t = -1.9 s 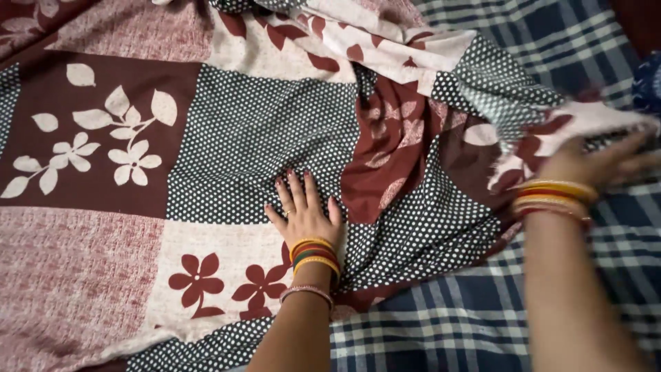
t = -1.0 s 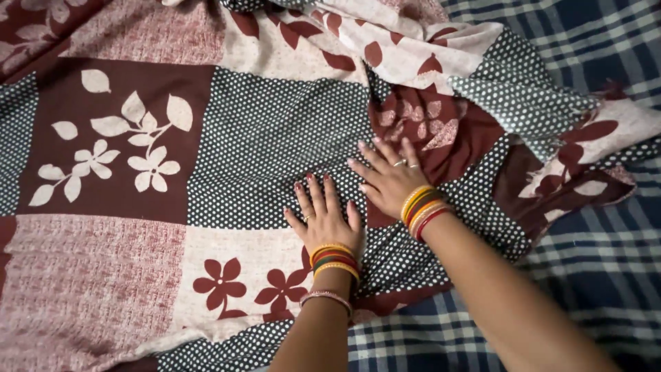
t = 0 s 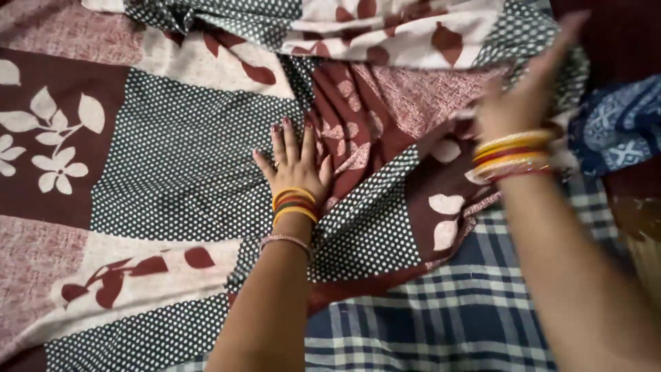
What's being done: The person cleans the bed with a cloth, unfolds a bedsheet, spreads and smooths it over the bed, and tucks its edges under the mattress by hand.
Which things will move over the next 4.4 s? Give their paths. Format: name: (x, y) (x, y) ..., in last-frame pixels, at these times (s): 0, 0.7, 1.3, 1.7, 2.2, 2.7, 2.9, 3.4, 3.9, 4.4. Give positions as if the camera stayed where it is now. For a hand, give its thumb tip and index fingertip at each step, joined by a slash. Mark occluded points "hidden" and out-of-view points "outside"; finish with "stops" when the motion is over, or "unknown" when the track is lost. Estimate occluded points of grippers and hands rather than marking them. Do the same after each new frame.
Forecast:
maroon floral patchwork bedsheet: (217, 160) (222, 173) (202, 179) (232, 219) (244, 247) (273, 310) (303, 355) outside (285, 358) (293, 343)
left hand: (329, 159)/(306, 127) (334, 178)/(313, 147) (345, 174)/(319, 134) (414, 290)/(413, 265) (413, 307)/(414, 294) outside outside outside outside outside
right hand: (497, 80)/(564, 30) (345, 158)/(333, 122) (429, 208)/(419, 166) (485, 279)/(476, 259) (499, 324)/(484, 286) (571, 347)/(573, 340) (559, 347)/(559, 316) outside outside (655, 335)/outside

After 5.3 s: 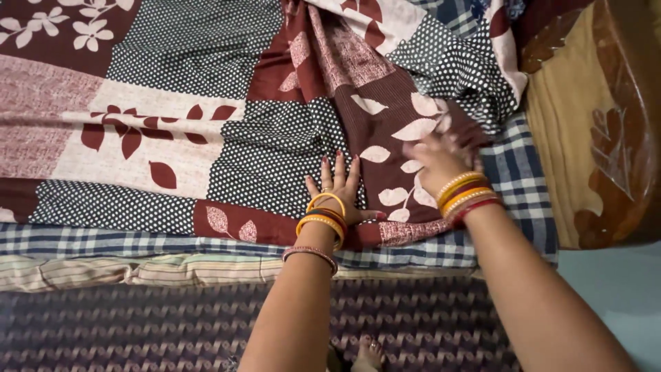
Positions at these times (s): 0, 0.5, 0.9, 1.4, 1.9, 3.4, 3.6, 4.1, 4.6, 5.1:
maroon floral patchwork bedsheet: (222, 109) (218, 105) (223, 102) (227, 101) (212, 103) (234, 121) (233, 121) (248, 125) (244, 133) (249, 129)
left hand: (385, 222)/(355, 158) (405, 210)/(398, 185) (389, 147)/(379, 146) (441, 204)/(425, 177) (270, 157)/(260, 135) (223, 189)/(224, 185) (177, 217)/(184, 211) (250, 204)/(224, 209) (263, 182)/(247, 160) (193, 141)/(160, 139)
right hand: (432, 175)/(408, 153) (456, 164)/(453, 158) (433, 181)/(469, 139) (469, 151)/(450, 134) (515, 186)/(511, 181) (374, 219)/(359, 216) (368, 219)/(370, 214) (288, 215)/(298, 162) (286, 166)/(302, 145) (288, 172)/(298, 143)

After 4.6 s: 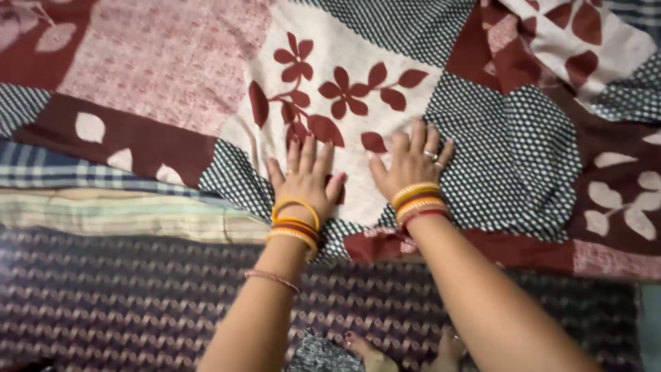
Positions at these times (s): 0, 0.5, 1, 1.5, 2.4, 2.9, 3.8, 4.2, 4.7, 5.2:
maroon floral patchwork bedsheet: (330, 109) (332, 102) (345, 96) (340, 94) (327, 80) (317, 71) (269, 29) (281, 12) outside outside
left hand: (344, 175)/(326, 142) (261, 104)/(220, 93) (277, 99)/(245, 89) (277, 107)/(246, 91) (270, 106)/(239, 87) (271, 103)/(239, 89) (264, 71)/(264, 35) outside outside outside
right hand: (372, 160)/(397, 136) (370, 165)/(388, 131) (353, 159)/(372, 123) (328, 122)/(324, 93) (377, 52)/(389, 17) (292, 85)/(295, 53) (296, 63)/(302, 26) (294, 60)/(300, 21) (295, 41)/(300, 2) outside

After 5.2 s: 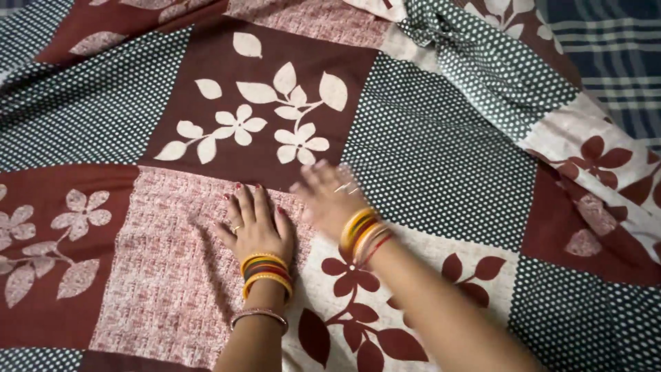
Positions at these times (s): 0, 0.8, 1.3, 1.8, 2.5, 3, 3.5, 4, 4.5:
maroon floral patchwork bedsheet: (325, 181) (286, 165) (275, 176) (266, 189) (223, 228) (234, 227) (240, 230) (232, 257) (184, 326)
left hand: (277, 212)/(255, 186) (281, 209)/(257, 185) (276, 210)/(251, 187) (304, 200)/(292, 166) (217, 277)/(193, 241) (226, 315)/(209, 277) (221, 330)/(213, 293) outside/(213, 371) outside
right hand: (302, 215)/(297, 182) (299, 184)/(292, 152) (421, 123)/(451, 95) (333, 212)/(340, 177) (327, 227)/(338, 193) (318, 269)/(329, 230) outside/(237, 354) outside/(268, 358) outside

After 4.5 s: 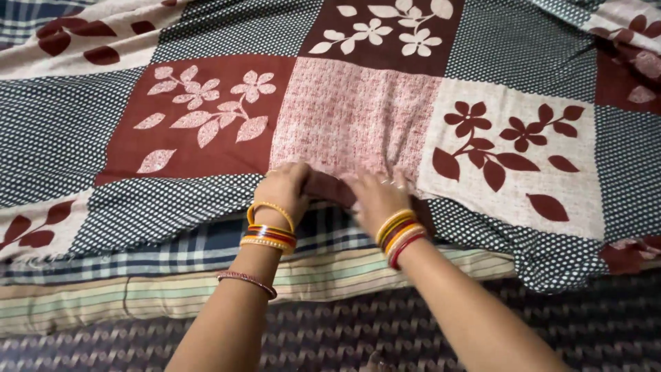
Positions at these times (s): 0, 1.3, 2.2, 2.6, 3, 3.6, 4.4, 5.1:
maroon floral patchwork bedsheet: (346, 114) (322, 120) (372, 141) (380, 130) (372, 128) (390, 132) stops
left hand: (306, 189)/(307, 178) (172, 260)/(178, 253) (366, 220)/(338, 202) (474, 218)/(461, 183) (485, 235)/(476, 184) (496, 197)/(465, 159) (479, 173)/(445, 152) (478, 252)/(484, 214)
right hand: (350, 204)/(350, 171) (421, 251)/(413, 244) (484, 231)/(494, 204) (577, 221)/(610, 228) (636, 234)/(639, 234) (534, 217)/(540, 189) (645, 186)/outside (539, 240)/(541, 215)

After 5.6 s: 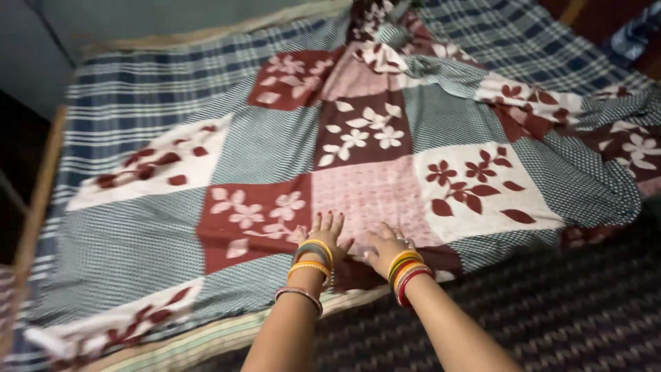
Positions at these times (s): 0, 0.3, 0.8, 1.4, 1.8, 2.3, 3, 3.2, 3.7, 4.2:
maroon floral patchwork bedsheet: (346, 170) (346, 170) (346, 170) (346, 170) (346, 170) (310, 122) (326, 122) (327, 123) (321, 121) (369, 139)
left hand: (352, 241)/(341, 212) (291, 243)/(281, 214) (239, 203)/(218, 178) (226, 199)/(208, 178) (194, 208)/(180, 186) (178, 197)/(168, 196) (179, 186)/(181, 196) (197, 192)/(203, 192) (182, 195)/(185, 190) (221, 195)/(226, 191)
right hand: (367, 254)/(367, 231) (315, 240)/(318, 208) (263, 194)/(266, 167) (245, 185)/(247, 162) (225, 203)/(231, 180) (220, 209)/(230, 185) (172, 224)/(197, 189) (175, 219)/(199, 180) (187, 216)/(187, 219) (227, 246)/(233, 234)

